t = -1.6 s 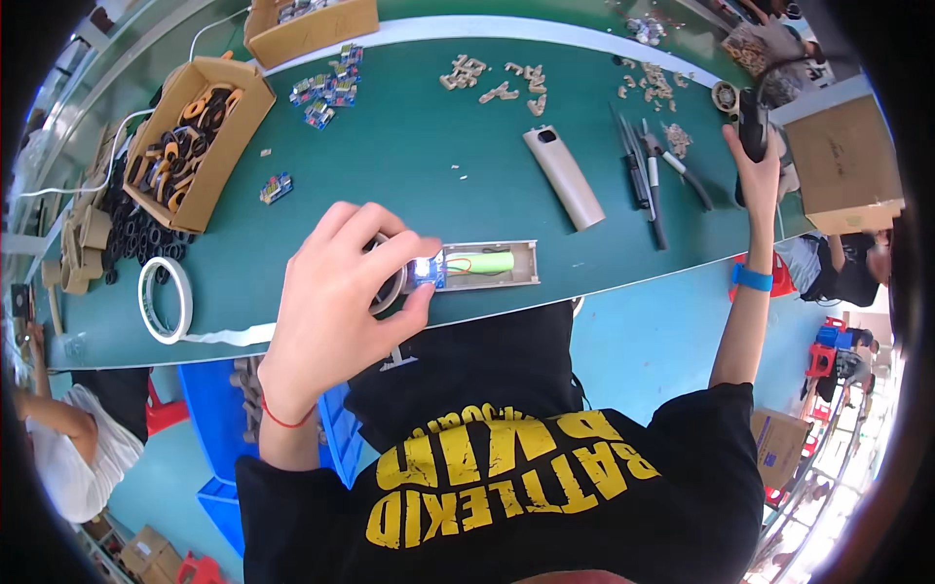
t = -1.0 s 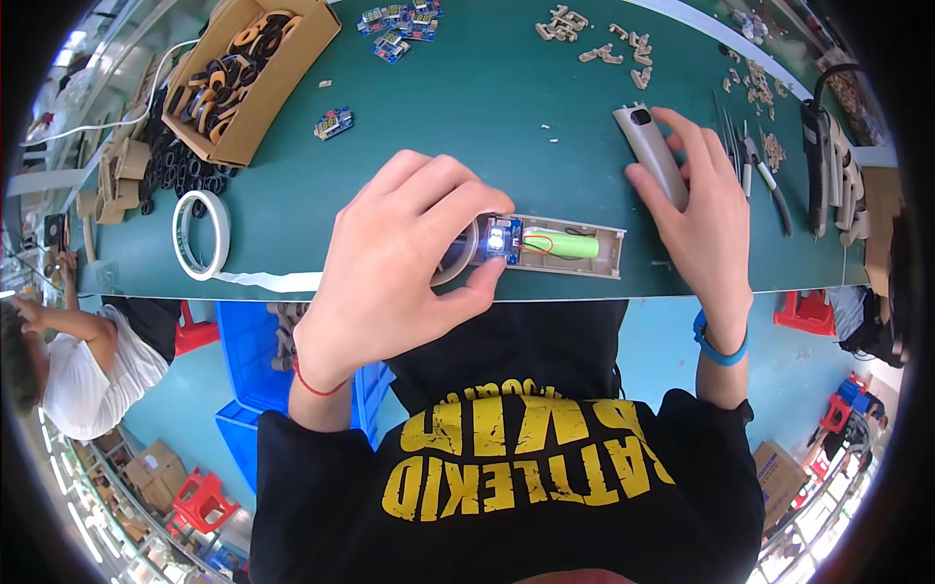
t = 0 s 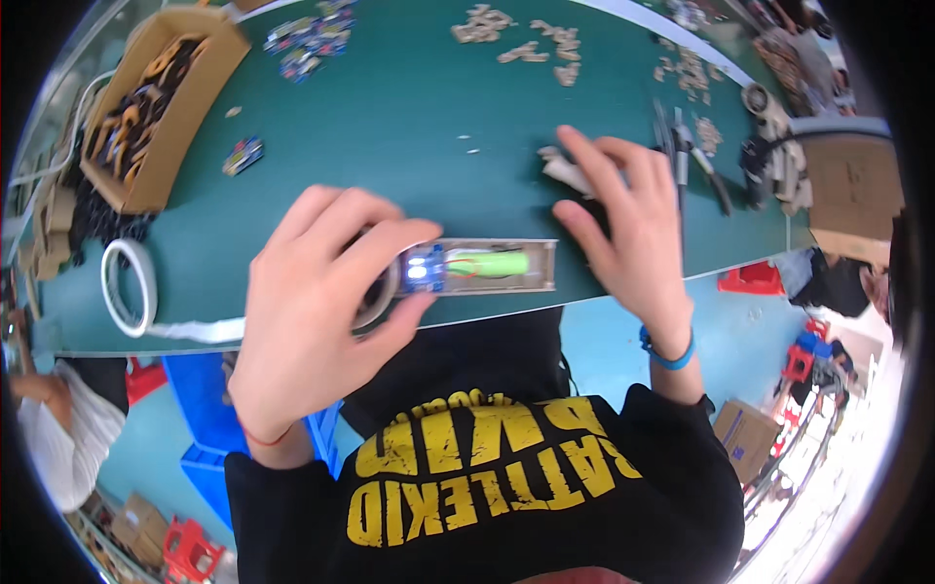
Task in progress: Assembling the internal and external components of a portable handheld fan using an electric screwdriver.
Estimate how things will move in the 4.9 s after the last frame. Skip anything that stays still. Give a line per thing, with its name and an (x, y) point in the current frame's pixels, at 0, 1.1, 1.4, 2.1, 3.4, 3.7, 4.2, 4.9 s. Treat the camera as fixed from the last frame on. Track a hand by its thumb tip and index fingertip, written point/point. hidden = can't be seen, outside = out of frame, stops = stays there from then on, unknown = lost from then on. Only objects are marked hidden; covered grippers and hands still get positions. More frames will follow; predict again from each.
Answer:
beige handheld fan body: (446, 269) (455, 267) (449, 265) (472, 269) (472, 268) (468, 269) (454, 268) (453, 259)
beige handle cover: (570, 172) (582, 211) (582, 211) (582, 211) (582, 211) (582, 211) (582, 211) (573, 191)
black-handled manual screwdriver: (666, 143) (672, 159) (638, 178) (494, 261) (543, 307) (505, 275) (656, 161) (630, 156)
left hand: (405, 298)/(426, 239) (415, 288)/(432, 238) (415, 289)/(431, 237) (414, 298)/(432, 241) (457, 299)/(438, 259) (452, 295)/(436, 256) (419, 293)/(417, 245) (415, 280)/(416, 235)
right hand: (572, 202)/(570, 139) (700, 170)/(706, 146) (761, 125)/(704, 137) (773, 328)/(638, 367) (706, 373)/(676, 394) (643, 369)/(631, 406) (707, 245)/(688, 236) (578, 204)/(577, 155)

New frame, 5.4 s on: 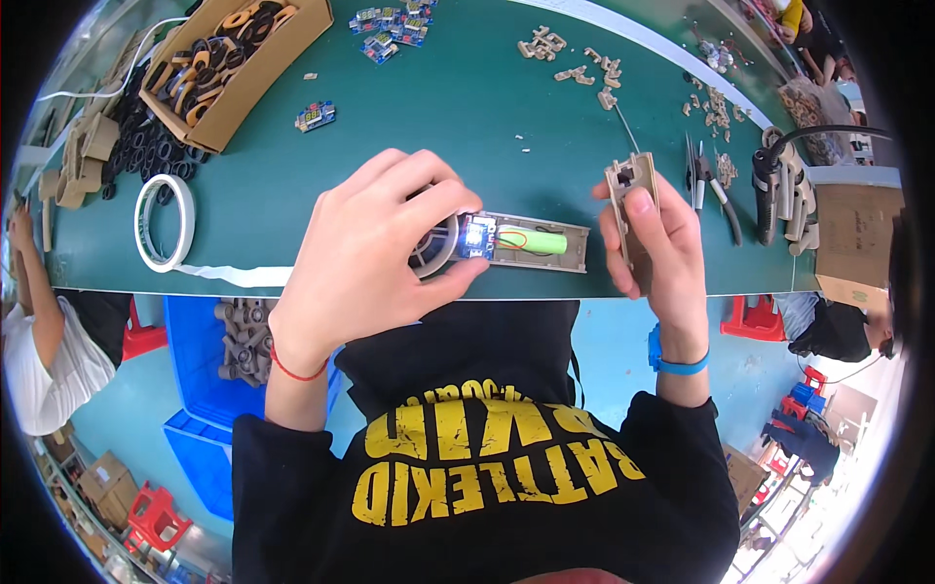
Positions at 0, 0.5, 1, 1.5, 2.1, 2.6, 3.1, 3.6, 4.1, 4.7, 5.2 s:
beige handheld fan body: (494, 239) (495, 241) (450, 240) (463, 245) (477, 246) (470, 231) (466, 231) (463, 236) (481, 259) (495, 156) (474, 176)
beige handle cover: (634, 216) (606, 182) (507, 245) (579, 229) (543, 254) (525, 246) (519, 249) (516, 246) (535, 271) (582, 254) (549, 269)
left hand: (456, 258)/(466, 214) (458, 261)/(466, 214) (485, 293)/(476, 198) (478, 279)/(463, 215) (482, 270)/(467, 236) (476, 272)/(471, 204) (475, 265)/(465, 207) (467, 267)/(463, 212) (469, 286)/(486, 230) (562, 265)/outside (526, 251)/(423, 30)
right hand: (642, 185)/(599, 190) (615, 185)/(596, 157) (506, 276)/(503, 221) (545, 263)/(557, 199) (526, 279)/(528, 216) (522, 273)/(518, 212) (506, 271)/(505, 210) (510, 273)/(526, 212) (539, 295)/(526, 271) (499, 274)/(550, 223) (503, 278)/(509, 230)

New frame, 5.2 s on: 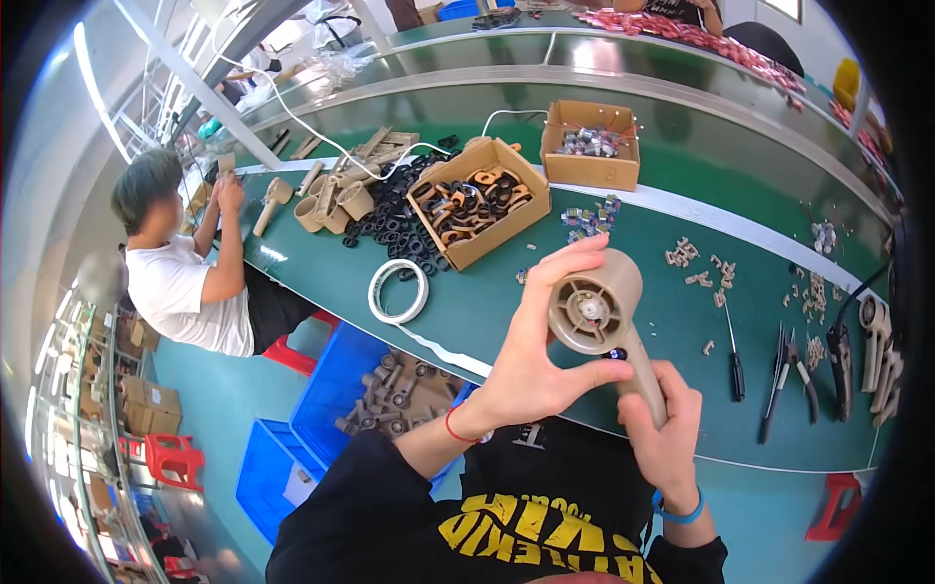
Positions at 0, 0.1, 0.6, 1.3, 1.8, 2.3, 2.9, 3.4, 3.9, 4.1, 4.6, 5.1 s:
beige handheld fan body: (611, 333) (598, 335) (596, 329) (556, 303) (618, 307) (626, 313) (634, 322) (635, 333) (639, 345) (637, 343) (636, 339) (632, 335)
beige handle cover: (634, 387) (622, 388) (611, 373) (565, 356) (609, 347) (614, 355) (618, 359) (620, 358) (620, 369) (619, 365) (619, 365) (613, 373)
small beige button piece: (709, 347) (709, 347) (709, 347) (709, 347) (685, 342) (626, 337) (632, 344) hidden hidden hidden hidden hidden
left hand: (626, 377)/(599, 254) (616, 378)/(587, 252) (620, 371)/(562, 256) (560, 333)/(590, 329) (617, 352)/(638, 318) (617, 372)/(644, 322) (631, 363)/(647, 330) (628, 357)/(643, 334) (629, 362)/(639, 349) (627, 356)/(637, 349) (628, 364)/(642, 341) (627, 342)/(638, 347)
right hand: (612, 402)/(626, 374) (608, 419)/(618, 381) (601, 406)/(597, 385) (627, 397)/(635, 385) (685, 355)/(692, 328) (641, 360)/(637, 338) (641, 359)/(638, 343) (632, 369)/(650, 337) (635, 372)/(655, 331) (633, 372)/(651, 333) (633, 369)/(646, 334) (629, 367)/(641, 329)

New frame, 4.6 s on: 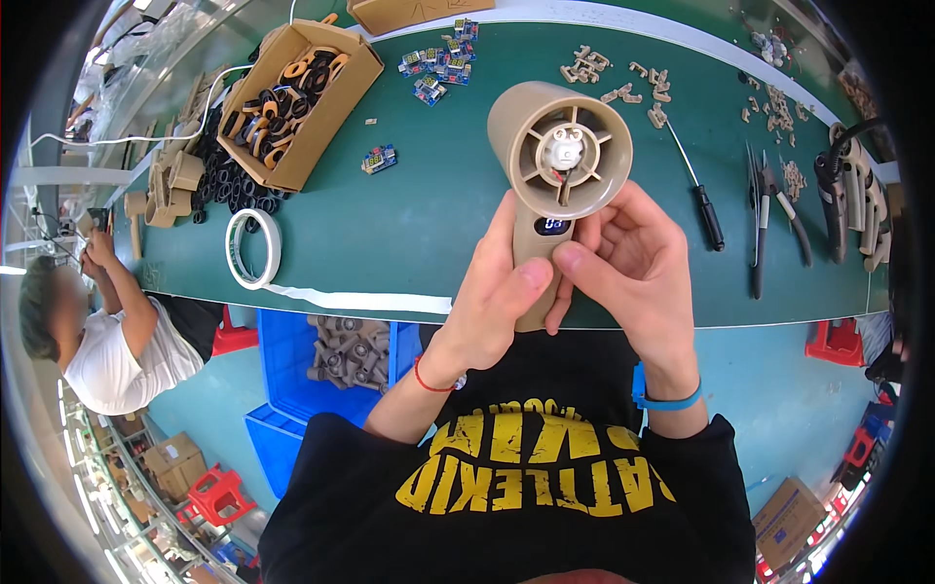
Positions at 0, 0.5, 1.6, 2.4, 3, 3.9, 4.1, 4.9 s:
beige handheld fan body: (552, 207) (544, 202) (462, 345) (531, 397) (481, 335) (514, 352) (535, 377) (565, 395)
beige handle cover: (538, 251) (532, 265) (409, 309) hidden hidden hidden hidden hidden
black electric screwdriver: (831, 204) (831, 204) (831, 204) (777, 189) (750, 232) (762, 377) (756, 401) (718, 404)
tiny silver screw: (572, 179) (572, 179) (572, 179) (572, 179) (551, 249) (578, 357) (570, 383) (566, 397)
left hand: (548, 254)/(563, 202) (535, 225)/(559, 212) (330, 295)/(419, 229) (554, 425)/(554, 412) (546, 331)/(536, 288) (572, 380)/(569, 337) (565, 392)/(561, 364) (595, 415)/(575, 393)
right hand: (560, 253)/(566, 195) (553, 252)/(556, 188) (536, 429)/(542, 332) (835, 165)/(833, 105) (846, 212)/(862, 152) unknown

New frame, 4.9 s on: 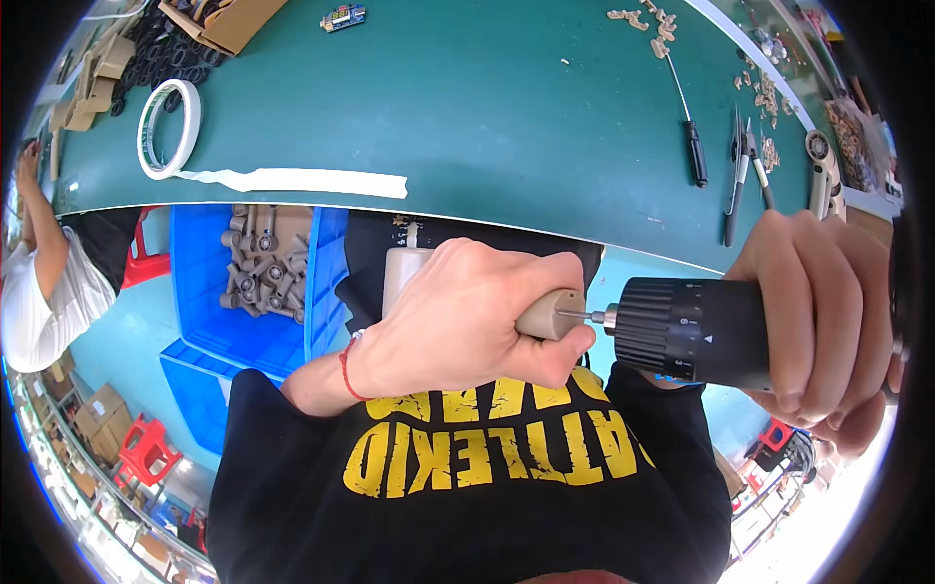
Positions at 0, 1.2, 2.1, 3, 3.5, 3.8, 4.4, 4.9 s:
beige handheld fan body: (541, 314) (465, 210) (480, 248) (512, 302) (534, 328) (542, 304) (594, 304) (687, 225)
black electric screwdriver: (730, 333) (780, 217) (789, 299) (768, 343) (745, 334) (748, 322) (810, 112) (844, 171)
tiny silver screw: (564, 61) (578, 180) (595, 239) (576, 293) (578, 308) hidden hidden hidden
left hand: (576, 341)/(553, 312) (554, 222)/(553, 165) (575, 249)/(584, 227) (557, 307)/(550, 283) (580, 342)/(561, 300) (587, 325)/(563, 286) (360, 242)/(441, 338) (658, 430)/(685, 407)

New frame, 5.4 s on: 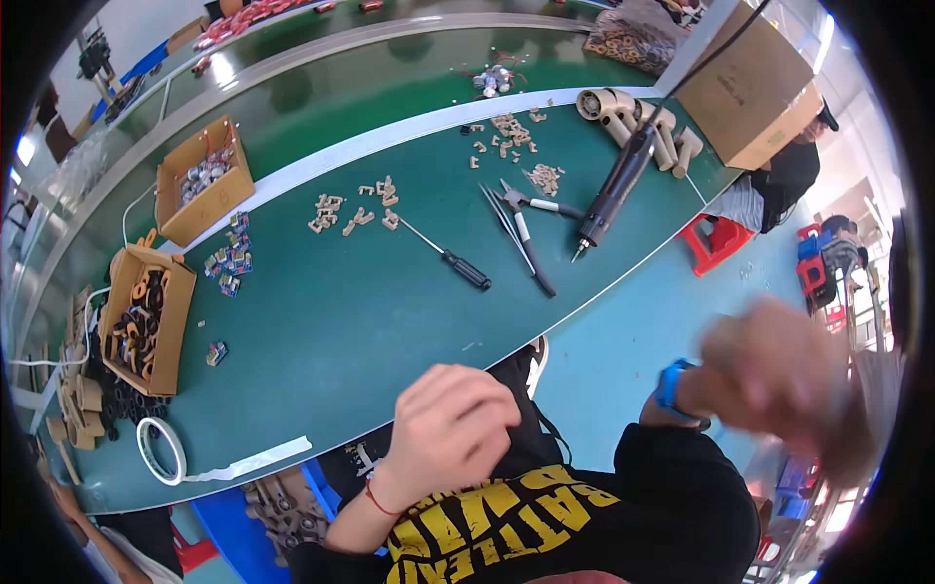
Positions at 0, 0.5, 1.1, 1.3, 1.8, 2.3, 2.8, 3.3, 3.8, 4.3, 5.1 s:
beige handheld fan body: (855, 423) (851, 442) (811, 393) (394, 353) (344, 350) (371, 360) (378, 358) (378, 357) (377, 357) (377, 355) (382, 351)
black electric screwdriver: (619, 182) (619, 182) (619, 182) (619, 182) (554, 153) (513, 223) (425, 249) (441, 251) (417, 271) (396, 287) (403, 264)
left hand: (500, 416)/(517, 419) (464, 375)/(474, 376) (476, 379)/(476, 352) (454, 387)/(359, 311) (364, 377)/(320, 326) (390, 393)/(348, 349) (391, 391)/(352, 352) unknown
right hand: (787, 419)/(787, 384) (840, 382)/(803, 366) (625, 310)/(603, 295) (412, 406)/(401, 359) (539, 164)/(551, 139) (606, 127)/(401, 94) (573, 238)/(266, 261) (556, 305)/(301, 266) (459, 358)/(300, 316) (371, 387)/(286, 367) (419, 361)/(324, 347)

